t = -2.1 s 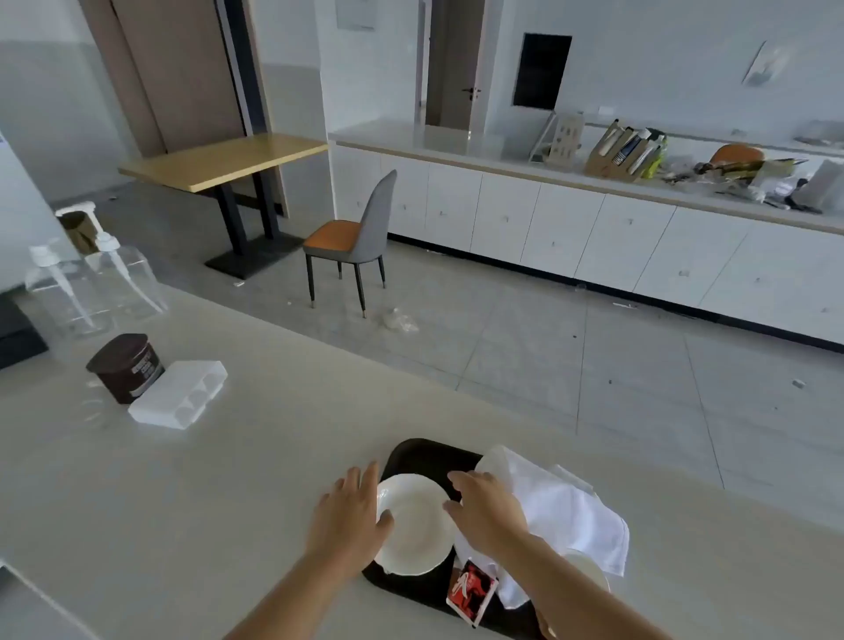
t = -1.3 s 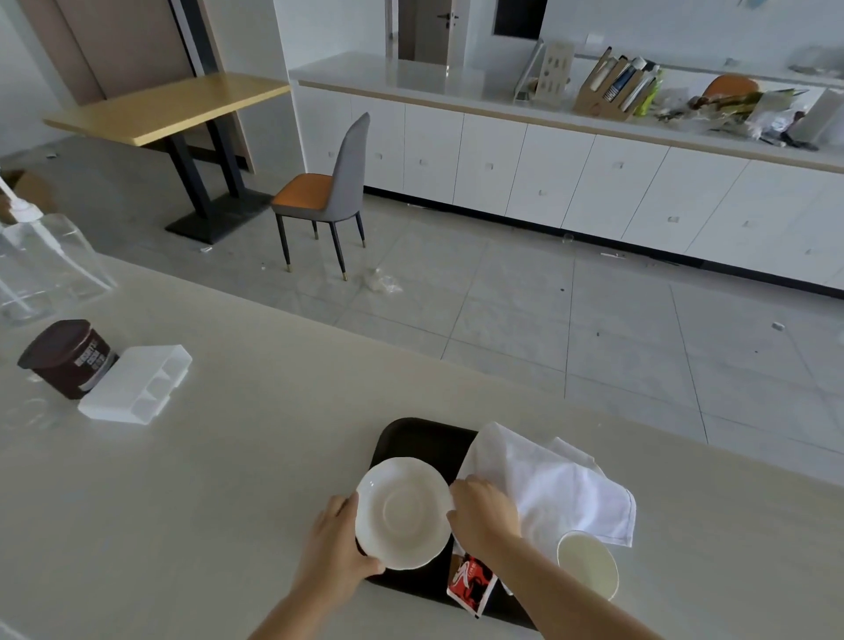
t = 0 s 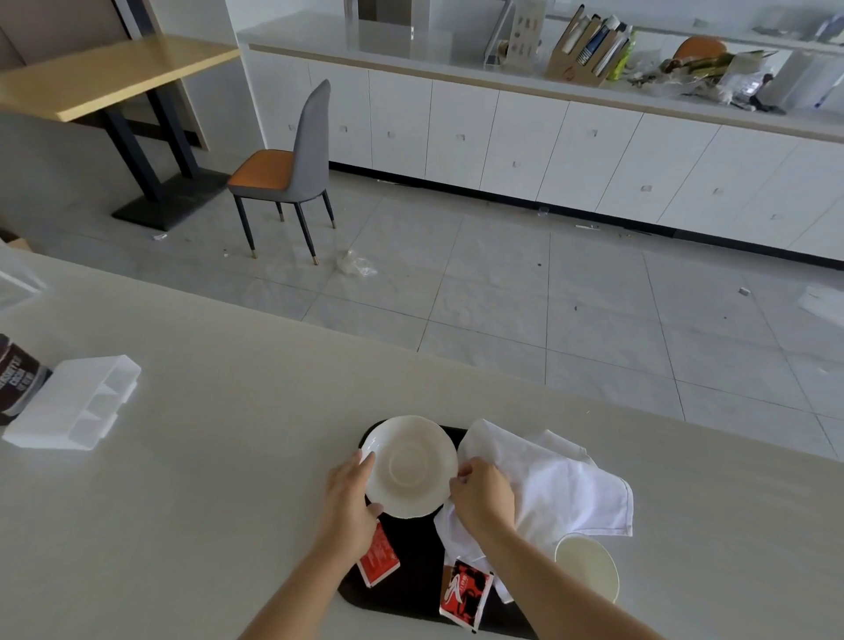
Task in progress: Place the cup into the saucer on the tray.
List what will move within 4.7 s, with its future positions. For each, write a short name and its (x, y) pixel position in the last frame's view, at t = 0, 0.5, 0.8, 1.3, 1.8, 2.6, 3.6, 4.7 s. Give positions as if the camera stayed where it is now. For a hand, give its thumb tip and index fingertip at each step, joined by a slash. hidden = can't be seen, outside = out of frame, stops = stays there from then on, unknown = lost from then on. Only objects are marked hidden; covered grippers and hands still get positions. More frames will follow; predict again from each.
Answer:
white cup: (584, 570) (584, 570) (584, 570) (584, 570) (584, 570) (577, 574) (413, 451) (407, 450)
left hand: (377, 502)/(367, 446) (383, 513)/(371, 446) (375, 511)/(360, 447) (372, 537)/(350, 489) (369, 546)/(350, 494) (368, 544)/(348, 493) (363, 541)/(341, 492) (365, 542)/(340, 493)
right hand: (458, 481)/(455, 482) (457, 484)/(457, 482) (455, 484)/(459, 481) (559, 535)/(556, 531) (577, 617)/outside (563, 622)/outside (407, 483)/(412, 498) (389, 488)/(393, 496)

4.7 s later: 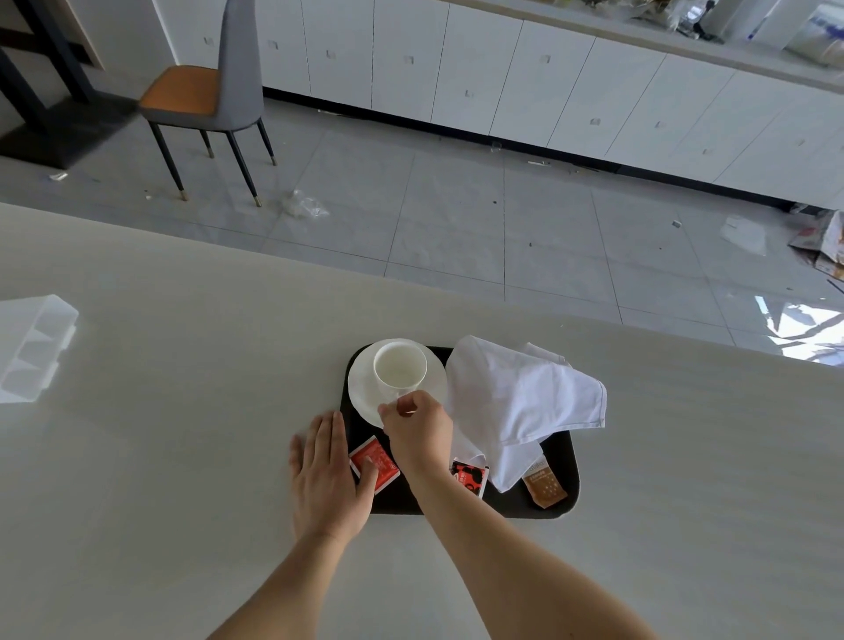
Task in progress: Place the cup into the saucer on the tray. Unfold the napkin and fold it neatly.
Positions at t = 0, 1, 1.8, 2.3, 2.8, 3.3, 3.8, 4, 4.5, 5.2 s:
white cloth napkin: (520, 400) (520, 400) (536, 405) (761, 382) (757, 505) (717, 515) (776, 523) (775, 521) (760, 529) (746, 552)
left hand: (365, 459)/(333, 419) (456, 441)/(452, 419) (521, 384)/(524, 380) (744, 336)/(767, 325) (759, 541)/(746, 508) (655, 442)/(640, 468) (673, 444)/(646, 421) (714, 520)/(669, 468) (677, 622)/(683, 606) (646, 501)/(608, 476)
right hand: (385, 405)/(391, 412) (554, 406)/(555, 395) (579, 380)/(587, 388) (807, 350)/(819, 358) (839, 558)/(833, 551) (784, 507)/(780, 513) outside outside (821, 569)/(804, 545) outside

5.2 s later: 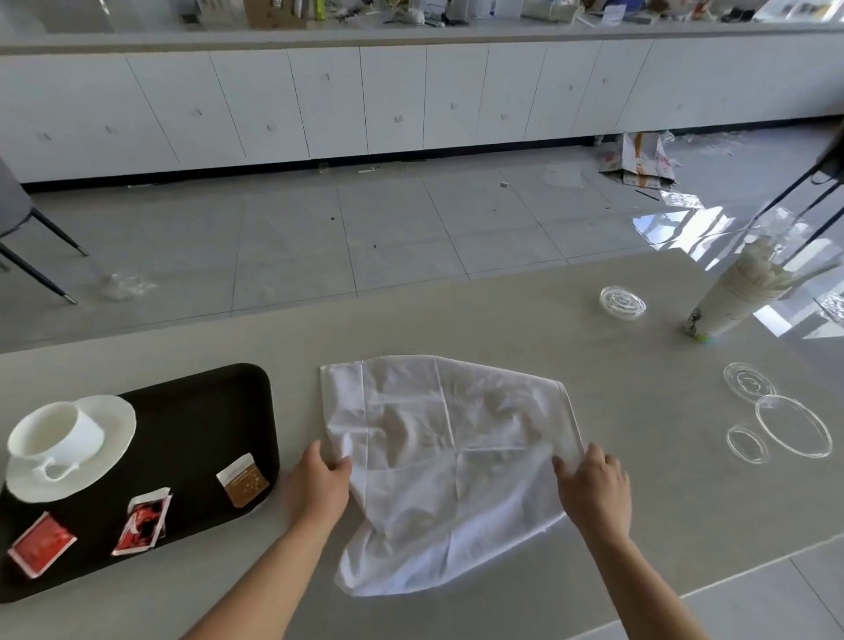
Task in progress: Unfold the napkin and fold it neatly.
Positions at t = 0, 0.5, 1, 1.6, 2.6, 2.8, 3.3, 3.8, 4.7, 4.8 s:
white cloth napkin: (446, 465) (440, 466) (437, 498) (436, 481) (431, 468) (431, 475) (416, 482) (431, 489) (441, 494) (447, 498)
left hand: (346, 458)/(322, 448) (344, 445)/(346, 454) (315, 478)/(292, 478) (393, 487)/(370, 441) (395, 485)/(366, 443) (396, 481)/(365, 435) (318, 579)/(299, 531) outside/(295, 583) outside outside
right hand: (560, 461)/(585, 461) (554, 473)/(541, 433) (571, 468)/(565, 446) (514, 362)/(522, 384) (457, 413)/(461, 376) (454, 419)/(463, 377) (528, 519)/(549, 485) (586, 566)/(578, 519) (621, 566)/(617, 570) (630, 563)/(626, 570)

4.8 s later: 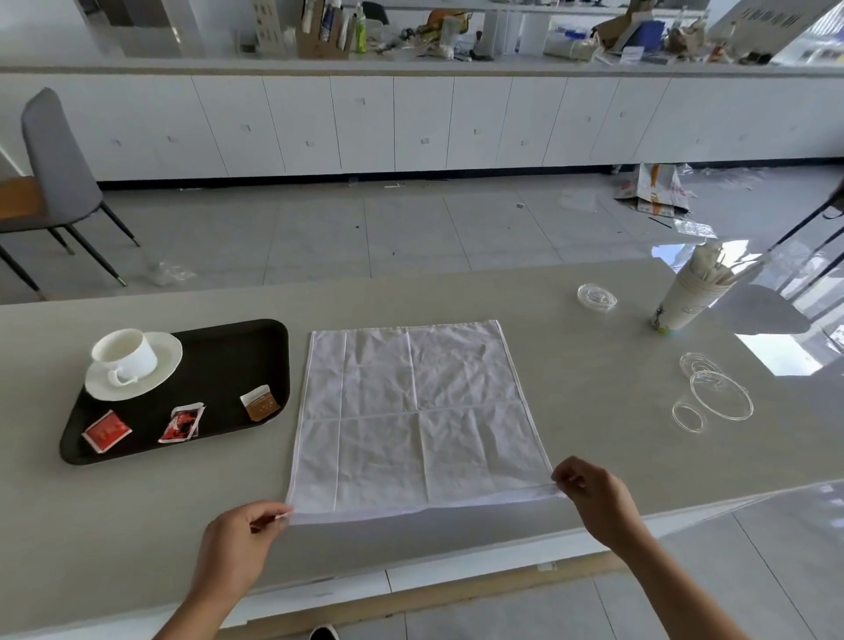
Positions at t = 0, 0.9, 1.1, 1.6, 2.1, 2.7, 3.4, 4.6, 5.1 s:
white cloth napkin: (417, 418) (410, 398) (414, 388) (416, 373) (416, 374) (416, 361) (416, 370) (423, 373) (477, 349)
left hand: (287, 523)/(294, 512) (295, 407)/(295, 398) (301, 374)/(298, 369) (310, 334)/(310, 342) (314, 328)/(312, 336) (370, 366)/(361, 350) (372, 379)/(351, 361) (326, 399)/(329, 401) (473, 334)/(472, 332)
right hand: (564, 488)/(556, 486) (539, 399)/(534, 391) (536, 368)/(530, 361) (504, 316)/(498, 306) (500, 322)/(495, 315) (434, 344)/(436, 324) (464, 379)/(480, 353) (493, 373)/(505, 349) (447, 286)/(459, 311)

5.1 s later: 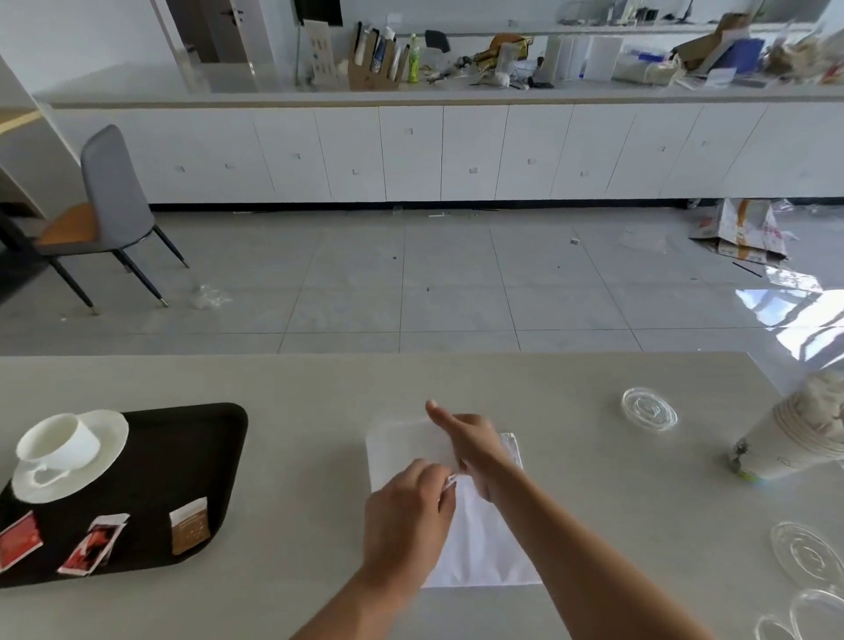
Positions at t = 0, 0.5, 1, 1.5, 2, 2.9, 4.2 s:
white cloth napkin: (455, 508) (466, 502) (474, 506) (462, 514) (461, 512) (454, 539) (441, 531)
left hand: (448, 493)/(445, 492) (530, 572)/(533, 560) (453, 525)/(448, 484) (454, 509)/(430, 457) (446, 552)/(440, 496) (390, 576)/(386, 585) (376, 534)/(377, 518)
right hand: (428, 405)/(443, 439) (516, 461)/(519, 468) (522, 470)/(532, 457) (483, 539)/(508, 491) (485, 534)/(508, 493) (527, 599)/(523, 599) (494, 495)/(496, 495)

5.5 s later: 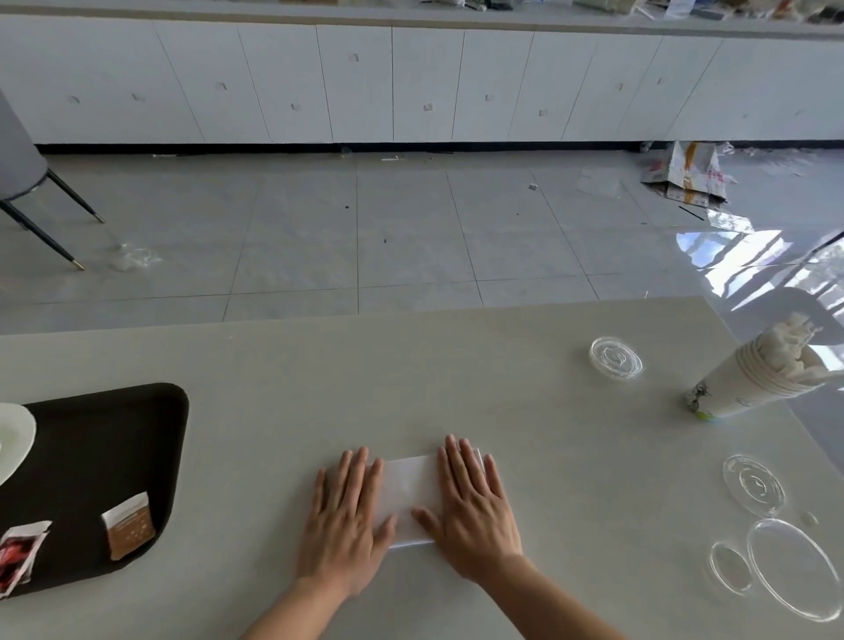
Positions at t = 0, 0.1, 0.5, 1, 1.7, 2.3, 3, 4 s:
white cloth napkin: (410, 499) (408, 500) (409, 502) (411, 502) (420, 505) (443, 502) (452, 496) (449, 504)
left hand: (390, 513)/(370, 472) (391, 512)/(369, 473) (344, 522)/(312, 497) (354, 516)/(347, 533) (355, 515)/(356, 517) (395, 504)/(393, 486) (496, 497)/(489, 505) (437, 525)/(415, 483)
right hand: (417, 507)/(449, 454) (418, 504)/(448, 449) (448, 507)/(459, 461) (449, 507)/(462, 456) (418, 509)/(413, 488) (506, 501)/(503, 485) (504, 504)/(497, 517) (473, 512)/(468, 462)

